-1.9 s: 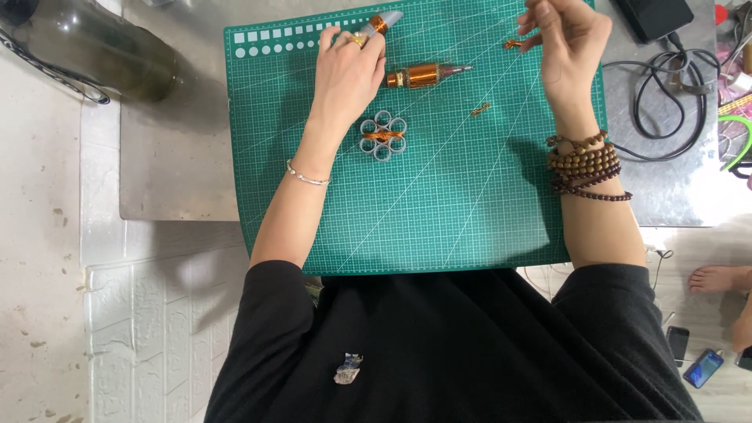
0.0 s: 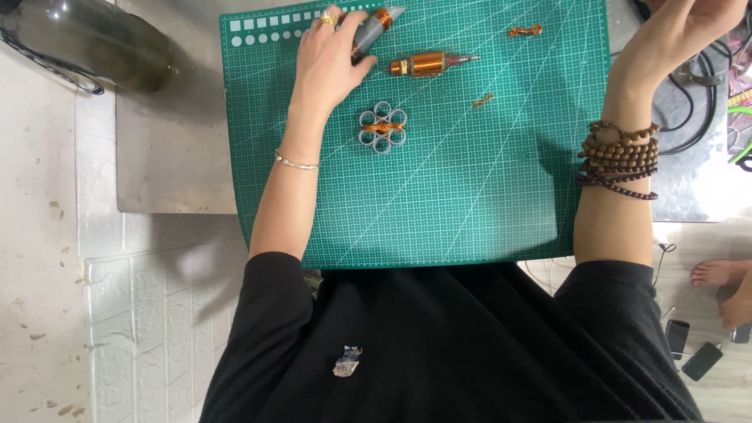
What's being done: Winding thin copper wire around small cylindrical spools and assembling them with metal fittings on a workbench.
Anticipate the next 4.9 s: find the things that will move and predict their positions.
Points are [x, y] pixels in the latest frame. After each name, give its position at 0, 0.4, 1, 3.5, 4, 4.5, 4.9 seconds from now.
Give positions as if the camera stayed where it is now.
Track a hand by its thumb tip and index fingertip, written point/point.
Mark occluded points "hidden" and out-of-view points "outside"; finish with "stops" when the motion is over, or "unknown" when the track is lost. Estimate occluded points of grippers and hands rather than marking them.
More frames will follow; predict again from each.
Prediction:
gray tube with copper windings: [367, 33] [312, 3] [336, 6] hidden [281, 35] stops
thin copper wire strand: hidden hidden hidden hidden hidden [236, 96] [324, 94]
left hand: [371, 54]/[361, 21] [312, 20]/outside outside unknown

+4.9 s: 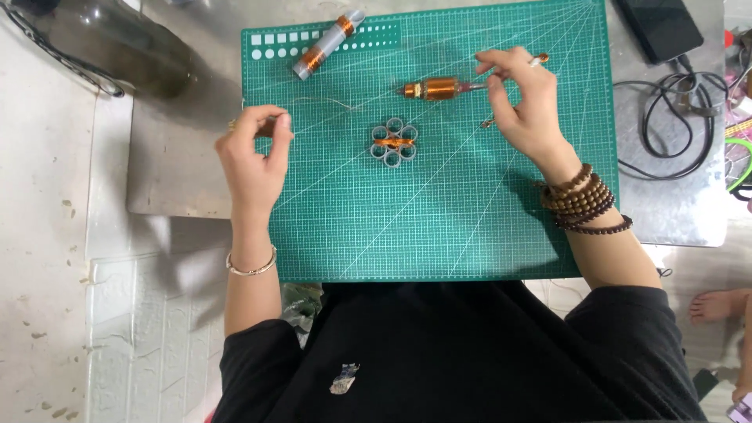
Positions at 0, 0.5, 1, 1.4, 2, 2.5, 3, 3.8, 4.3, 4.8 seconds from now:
thin copper wire strand: [350, 108] [379, 146] [408, 183] [427, 181] [457, 171] [515, 163] hidden hidden hidden hidden
left hand: [285, 113]/[287, 114] [394, 160]/[398, 159] [359, 186]/[364, 193] [339, 182]/[330, 196] [295, 161]/[289, 176] [209, 120]/[212, 129] [192, 146]/[168, 114] [438, 106]/[447, 90] [416, 76]/[415, 80] [419, 83]/[418, 84]
right hand: [494, 77]/[476, 58] [405, 186]/[396, 164] [459, 182]/[453, 186] [507, 182]/[499, 180] [532, 179]/[528, 175] [568, 175]/[563, 178] [505, 140]/[501, 128] [419, 90]/[413, 89] [459, 89]/[456, 68] unknown

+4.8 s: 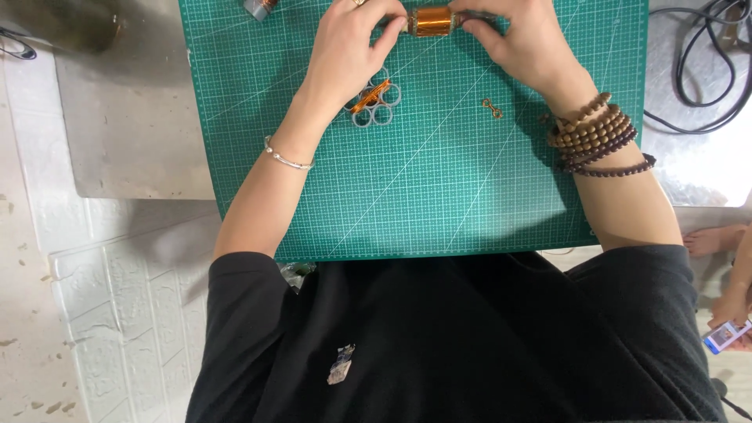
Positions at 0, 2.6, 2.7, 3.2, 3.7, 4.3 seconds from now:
left hand: [403, 17]/[403, 19] [408, 26]/[404, 25] [409, 26]/[403, 27] [405, 39]/[403, 23] [404, 31]/[397, 24] [404, 30]/[391, 15]

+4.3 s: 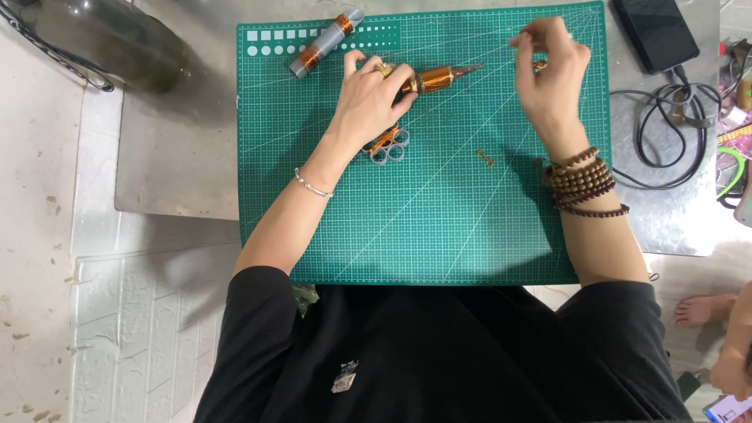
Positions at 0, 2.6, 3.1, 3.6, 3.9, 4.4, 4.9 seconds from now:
copper spool with brass fitting and metal tip: [436, 79] [448, 92] [441, 95] [439, 95] [445, 88] stops
thin copper wire strand: [489, 52] hidden hidden [499, 119] hidden hidden hidden
left hand: [415, 92]/[406, 80] [432, 72]/[440, 81] [430, 76]/[435, 85] [423, 79]/[425, 87] [379, 56]/[388, 71] [392, 67]/[389, 87] [440, 85]/[432, 68]
right hand: [529, 32]/[526, 36] [617, 18]/[657, 34] unknown

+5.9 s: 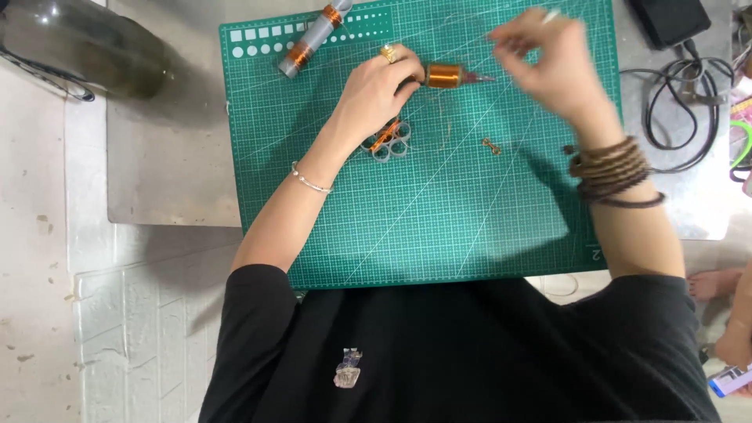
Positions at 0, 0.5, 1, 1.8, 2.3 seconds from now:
thin copper wire strand: [447, 127] [446, 132] [438, 128] [433, 147] hidden
left hand: [414, 83]/[416, 81] [421, 88]/[420, 80] [427, 83]/[418, 81] [429, 82]/[422, 81] [431, 91]/[421, 83]
right hand: [498, 48]/[491, 40] [455, 72]/[459, 77] [451, 79]/[454, 73] [455, 76]/[460, 78] [454, 81]/[462, 80]

